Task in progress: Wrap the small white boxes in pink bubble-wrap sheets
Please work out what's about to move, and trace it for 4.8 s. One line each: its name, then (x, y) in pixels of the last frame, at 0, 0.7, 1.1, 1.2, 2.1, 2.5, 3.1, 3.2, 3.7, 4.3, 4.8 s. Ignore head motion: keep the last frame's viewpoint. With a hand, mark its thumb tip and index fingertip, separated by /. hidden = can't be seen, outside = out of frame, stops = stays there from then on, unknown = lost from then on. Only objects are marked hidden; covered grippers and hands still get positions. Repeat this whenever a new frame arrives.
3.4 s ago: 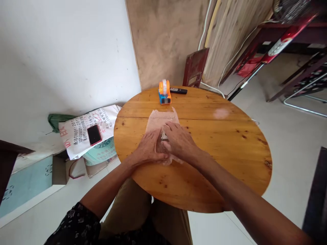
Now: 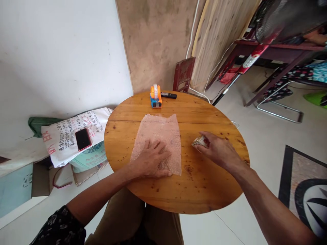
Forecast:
small white box with red logo: (201, 143) (158, 141) (159, 139) (159, 139) (160, 137) (161, 137) (161, 137) (161, 138) (162, 138) (163, 136) (162, 135)
pink bubble-wrap sheet: (159, 142) (161, 142) (161, 142) (162, 142) (162, 141) (162, 142) (160, 141) (161, 141) (163, 133) (162, 131) (163, 130)
left hand: (171, 174)/(171, 154) (151, 154)/(151, 145) (151, 154)/(152, 144) (151, 154)/(152, 145) (151, 154)/(153, 145) (151, 154)/(152, 145) (143, 166)/(150, 156) (144, 166)/(151, 160) (151, 143)/(154, 144) (156, 136)/(154, 136) (160, 134)/(156, 135)
right hand: (197, 143)/(198, 133) (160, 147)/(155, 129) (162, 144)/(160, 135) (162, 144)/(160, 135) (165, 143)/(161, 134) (165, 143)/(161, 134) (166, 144)/(162, 132) (165, 145)/(161, 132) (165, 143)/(161, 134) (169, 136)/(173, 139) (169, 135)/(174, 138)

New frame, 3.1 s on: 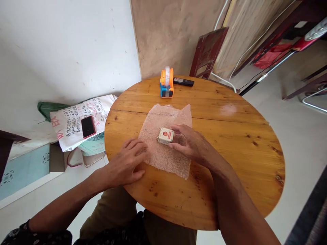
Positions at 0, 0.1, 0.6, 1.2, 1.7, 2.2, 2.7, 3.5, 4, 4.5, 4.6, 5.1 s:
pink bubble-wrap sheet: (165, 140) (166, 140) (169, 131) (169, 128) (169, 127) (169, 129) (169, 129) (170, 124) (168, 124) (165, 124) (166, 124) (169, 124)
left hand: (142, 166)/(151, 156) (144, 166)/(152, 160) (153, 142)/(156, 143) (161, 133)/(158, 132) (165, 131)/(160, 131) (164, 133)/(160, 131) (162, 132)/(166, 121) (163, 131)/(167, 122) (155, 131)/(158, 125) (149, 133)/(143, 120) (148, 134)/(142, 122) (152, 130)/(149, 130)
right hand: (171, 143)/(168, 128) (171, 144)/(168, 129) (171, 142)/(167, 130) (176, 135)/(181, 138) (176, 134)/(183, 138) (176, 134)/(183, 138) (177, 134)/(181, 136) (166, 140)/(164, 137) (166, 139)/(163, 136) stops

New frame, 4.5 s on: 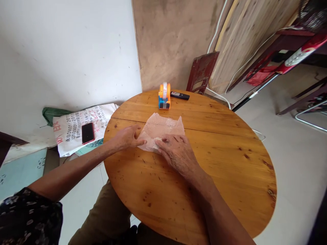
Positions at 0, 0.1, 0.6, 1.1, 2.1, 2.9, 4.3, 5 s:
small white box with red logo: (158, 144) (158, 144) (159, 144) (161, 144) (165, 145) (168, 147) (159, 142) (163, 141)
pink bubble-wrap sheet: (161, 133) (162, 133) (164, 134) (170, 134) (171, 132) (173, 139) (164, 133) (166, 135)
left hand: (146, 141)/(141, 129) (145, 142)/(140, 131) (149, 139)/(146, 139) (157, 143)/(157, 141) (161, 147)/(163, 145) (161, 146)/(164, 144) (162, 145)/(164, 133) (162, 147)/(168, 136)
right hand: (160, 148)/(157, 144) (160, 148)/(157, 144) (160, 148)/(157, 145) (161, 148)/(159, 141) (169, 151)/(164, 139) (182, 148)/(191, 141) (168, 147)/(167, 129) (175, 136)/(171, 131)

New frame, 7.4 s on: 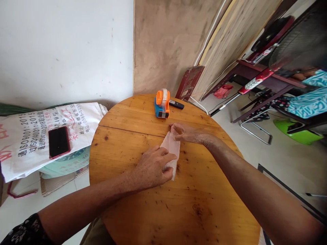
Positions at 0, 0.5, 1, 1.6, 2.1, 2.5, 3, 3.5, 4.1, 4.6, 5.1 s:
small white box with red logo: hidden hidden hidden hidden hidden (166, 162) (164, 160) (165, 166) (165, 171) (163, 174) (164, 169)
pink bubble-wrap sheet: (171, 150) (171, 150) (170, 146) (171, 147) (169, 147) (170, 152) (168, 158) (169, 173) (167, 178) (163, 174) (165, 164)
left hand: (166, 166)/(175, 159) (167, 166)/(174, 159) (168, 166)/(173, 163) (167, 166)/(172, 162) (167, 166)/(171, 162) (166, 164)/(168, 158) (165, 163)/(160, 155) (168, 165)/(168, 154) (166, 166)/(170, 164) (161, 175)/(169, 156) (166, 159)/(165, 161)
right hand: (176, 137)/(172, 134) (176, 137)/(179, 135) (174, 135)/(176, 130) (175, 138)/(174, 130) (171, 137)/(172, 135) (173, 143)/(177, 143) (175, 157)/(177, 158) (172, 173)/(170, 171) (169, 178)/(166, 174) (170, 178)/(162, 176) (172, 160)/(169, 154)

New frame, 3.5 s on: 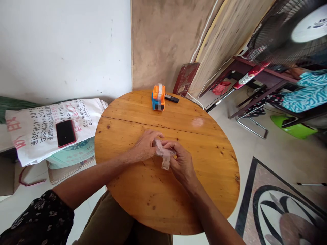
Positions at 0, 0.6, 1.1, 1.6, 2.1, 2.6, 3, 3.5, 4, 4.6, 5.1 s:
small white box with red logo: (160, 148) (160, 151) (159, 154) (159, 151) (163, 150) (162, 156) (163, 156) (161, 152) (157, 150) stops
pink bubble-wrap sheet: (163, 153) (162, 156) (159, 154) (161, 147) (164, 146) (162, 152) (164, 152) (161, 152) (156, 150) stops
left hand: (163, 147)/(163, 139) (161, 147)/(164, 146) (157, 156)/(164, 141) (161, 143)/(160, 146) (167, 147)/(166, 145) (168, 156)/(170, 146) (170, 157)/(169, 148) (165, 146)/(165, 144) (157, 145)/(162, 144) (155, 143)/(160, 142) (157, 143)/(159, 142)
right hand: (165, 151)/(164, 150) (163, 157)/(160, 153) (164, 157)/(158, 155) (166, 142)/(164, 138) (167, 148)/(164, 135) (168, 144)/(167, 138) (173, 136)/(169, 140) (168, 142)/(165, 144) (162, 144)/(158, 143) (164, 143)/(162, 144) (162, 146)/(159, 146)

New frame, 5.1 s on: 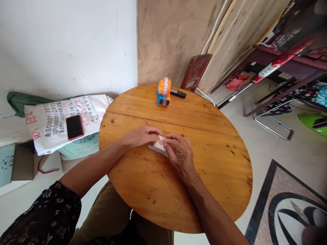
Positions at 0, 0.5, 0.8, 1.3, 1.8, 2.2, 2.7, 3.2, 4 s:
right hand: (165, 142)/(162, 142) (165, 143)/(163, 142) (164, 143)/(162, 143) (165, 144)/(162, 143) (173, 142)/(168, 141) (172, 144)/(169, 142) (169, 146)/(166, 145) (167, 146)/(163, 146) (170, 141)/(168, 143)

